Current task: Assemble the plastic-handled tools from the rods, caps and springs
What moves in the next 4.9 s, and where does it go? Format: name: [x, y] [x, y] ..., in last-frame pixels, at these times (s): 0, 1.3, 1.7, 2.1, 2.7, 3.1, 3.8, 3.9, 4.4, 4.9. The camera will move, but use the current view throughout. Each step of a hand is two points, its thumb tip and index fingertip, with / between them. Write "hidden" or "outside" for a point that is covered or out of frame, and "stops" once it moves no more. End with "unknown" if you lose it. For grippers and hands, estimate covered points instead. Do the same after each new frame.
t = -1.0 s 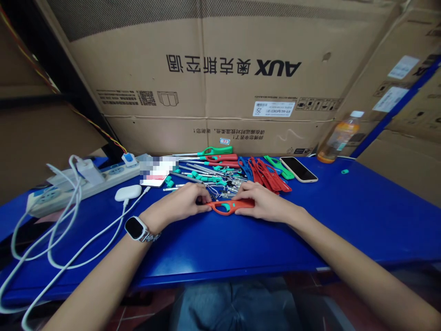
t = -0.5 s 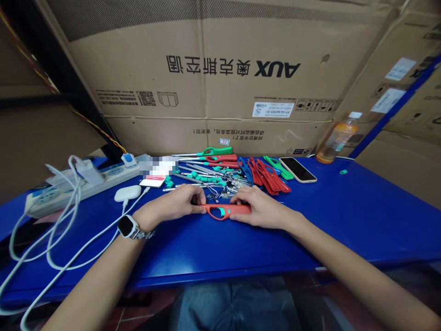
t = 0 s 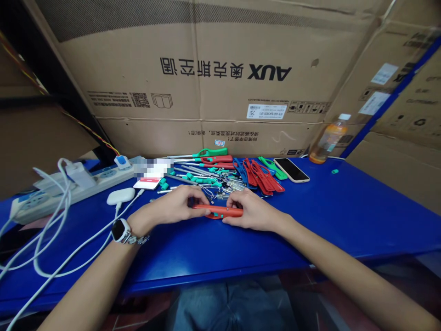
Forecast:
small purple-handled screwdriver: hidden [227, 182] [215, 172] [215, 180] [223, 175] [224, 173] [223, 175] [224, 175] [238, 168] [249, 163]
left hand: [208, 213]/[209, 211] [216, 195]/[216, 198] [215, 191]/[215, 199] [201, 186]/[201, 192] [205, 199]/[205, 195] [209, 196]/[208, 196] [210, 195]/[209, 197] [212, 195]/[211, 198] [226, 221]/[221, 206] [223, 212]/[224, 211]
right hand: [224, 222]/[231, 214] [231, 189]/[228, 188] [209, 171]/[213, 168] [210, 181]/[210, 183] [218, 172]/[220, 176] [220, 171]/[221, 173] [213, 177]/[220, 177] [213, 178]/[221, 179] [230, 163]/[235, 169] [242, 156]/[246, 162]

